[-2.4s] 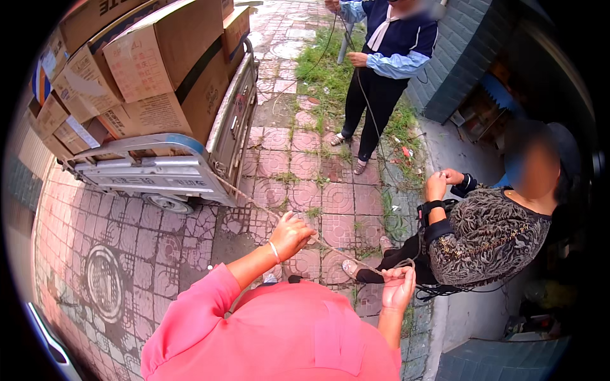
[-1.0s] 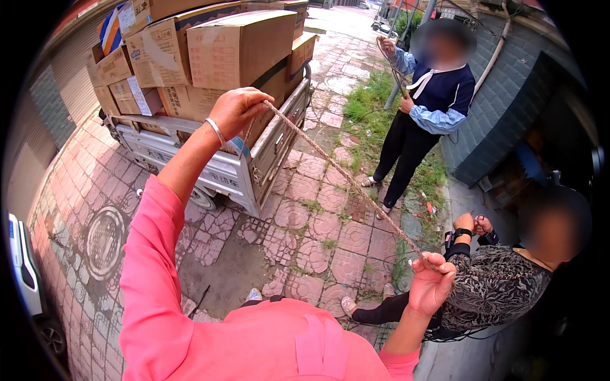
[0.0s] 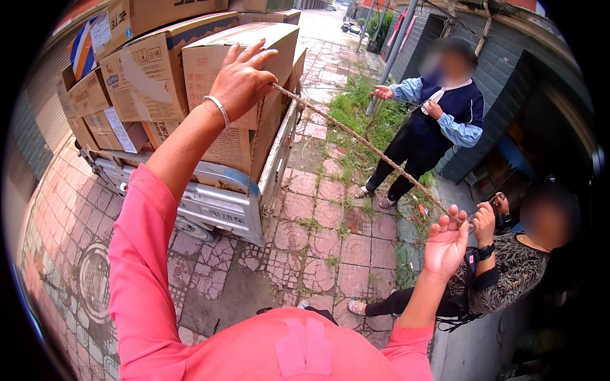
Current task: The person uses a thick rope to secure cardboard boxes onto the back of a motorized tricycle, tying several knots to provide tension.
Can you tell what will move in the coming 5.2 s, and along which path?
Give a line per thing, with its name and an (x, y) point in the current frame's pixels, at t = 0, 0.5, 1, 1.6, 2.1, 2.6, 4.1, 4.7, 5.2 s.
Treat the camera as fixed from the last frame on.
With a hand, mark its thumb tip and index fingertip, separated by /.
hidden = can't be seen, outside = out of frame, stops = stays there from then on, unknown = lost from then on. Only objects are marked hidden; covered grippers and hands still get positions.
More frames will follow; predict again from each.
thick brown rope: (353, 135) (356, 102) (349, 98) (344, 91) (352, 99) (349, 104) (347, 102) (345, 100) (336, 96)
left hand: (266, 85)/(271, 84) (267, 73)/(265, 72) (278, 70)/(280, 66) (286, 74)/(286, 70) (282, 72)/(286, 69) (276, 72)/(282, 68) (277, 68)/(284, 64) (284, 69)/(284, 65) (287, 72)/(284, 69)
right hand: (467, 224)/(463, 214) (451, 151)/(446, 137) (444, 141)/(439, 130) (424, 144)/(420, 133) (389, 159)/(383, 151) (371, 157)/(363, 151) (384, 164)/(377, 156) (377, 164)/(371, 158) (379, 167)/(373, 162)

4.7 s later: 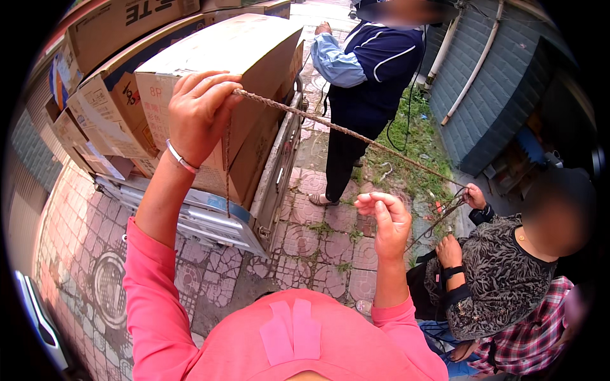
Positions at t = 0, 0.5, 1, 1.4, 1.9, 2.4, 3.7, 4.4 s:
thick brown rope: (329, 125) (313, 123) (317, 137) (329, 121) (323, 126) (307, 123) (298, 126) (254, 103)
left hand: (236, 93)/(235, 87) (240, 97)/(236, 93) (240, 94)/(237, 89) (235, 93)/(234, 90) (240, 96)/(238, 91) (247, 96)/(241, 93) (229, 98)/(229, 91) (198, 88)/(199, 83)
right hand: (378, 203)/(371, 195) (382, 203)/(374, 197) (383, 201)/(375, 195) (385, 196)/(378, 185) (389, 199)/(382, 187) (391, 198)/(384, 188) (369, 201)/(360, 188) (244, 104)/(250, 62)

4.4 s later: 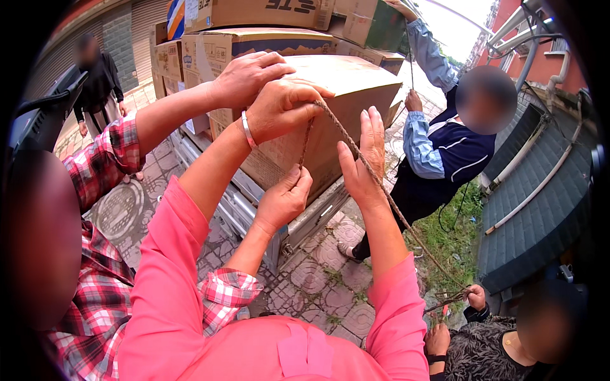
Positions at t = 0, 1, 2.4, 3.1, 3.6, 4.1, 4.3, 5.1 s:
thick brown rope: (355, 148) (315, 143) (324, 219) (373, 240) (400, 269) (399, 267) (313, 263) (313, 263)
left hand: (319, 111)/(321, 107) (279, 90)/(283, 87) (309, 210)/(305, 207) (370, 227)/(370, 221) (434, 110)/(439, 101) (463, 128)/(461, 114) (467, 261)/(469, 255) unknown
right hand: (344, 143)/(366, 112) (368, 184)/(381, 171) (341, 250)/(342, 236) (356, 276)/(362, 261) (371, 272)/(375, 263) (368, 278)/(367, 270) (339, 292)/(336, 283) outside/(254, 380)

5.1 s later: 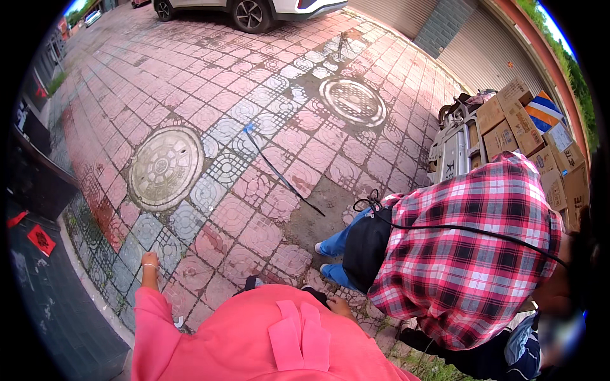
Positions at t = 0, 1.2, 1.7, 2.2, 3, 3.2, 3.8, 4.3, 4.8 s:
thick brown rope: (462, 305) (462, 305) (462, 305) (462, 305) (462, 305) (462, 305) (462, 305) (462, 305) (534, 86)
left hand: (155, 253)/(157, 252) (198, 131)/(199, 134) (270, 42)/(270, 44) (268, 58)/(268, 61) (400, 81)/(399, 82) (384, 81)/(383, 82) (449, 80)/(449, 82) (433, 74)/(433, 76) (464, 81)/(465, 83)
right hand: (327, 300)/(328, 298) (300, 135)/(303, 142) (363, 123)/(363, 126) (423, 96)/(424, 100) (466, 110)/(468, 114) (463, 117)/(464, 122) (493, 84)/(497, 90) (532, 87)/(535, 98) (539, 81)/(535, 79)

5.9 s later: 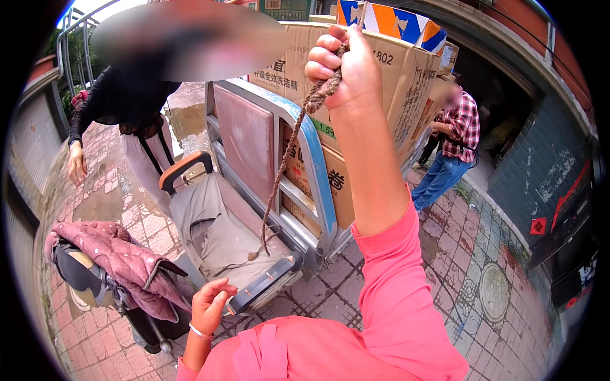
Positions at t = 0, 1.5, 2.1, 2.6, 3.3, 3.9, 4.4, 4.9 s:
thick brown rope: (319, 95) (313, 170) (269, 163) (240, 165) (200, 155) (208, 149) (262, 161) (320, 149)
left hand: (226, 292)/(228, 279) (297, 231)/(304, 225) (296, 234)/(300, 235) (307, 244)/(309, 242) (311, 241)/(311, 237) (322, 236)/(318, 230) (313, 243)/(314, 240) (315, 245)/(315, 246)
right hand: (352, 28)/(330, 33) (344, 144)/(332, 141) (350, 243)/(345, 241) (333, 234)/(328, 232) (317, 230)/(311, 226) (317, 221)/(309, 218) (324, 229)/(317, 227) (331, 228)/(325, 228)

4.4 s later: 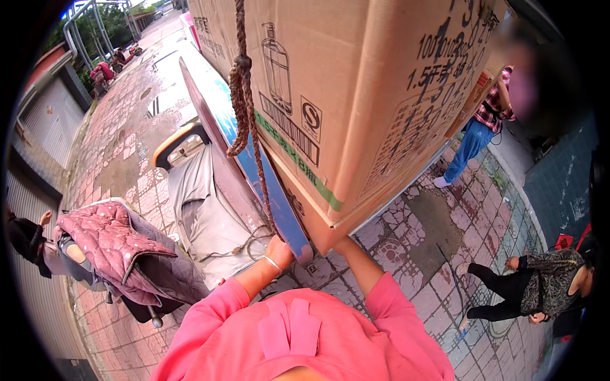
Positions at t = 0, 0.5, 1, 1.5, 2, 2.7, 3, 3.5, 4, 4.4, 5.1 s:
thick brown rope: (254, 133) (321, 119) (341, 113) (314, 116) (299, 124) (328, 290) (313, 326) (306, 277) (295, 305) (295, 292) (299, 293)
left hand: (297, 243)/(299, 240) (302, 244)/(302, 244) (307, 241)/(310, 243) (304, 245)/(311, 241) (299, 246)/(299, 246) (295, 301)/(299, 290) (318, 326)/(323, 317) (309, 325)/(299, 320) (289, 340)/(284, 339) (289, 337)/(288, 334) (288, 334)/(288, 334)
right hand: (316, 224)/(310, 220) (325, 224)/(319, 222) (327, 226)/(323, 225) (321, 227)/(317, 226) (335, 231)/(334, 235) (315, 343)/(329, 348) (294, 372)/(302, 370) (324, 249)/(313, 251) (312, 273)/(307, 274) (322, 250)/(316, 249) (327, 251)/(321, 252)

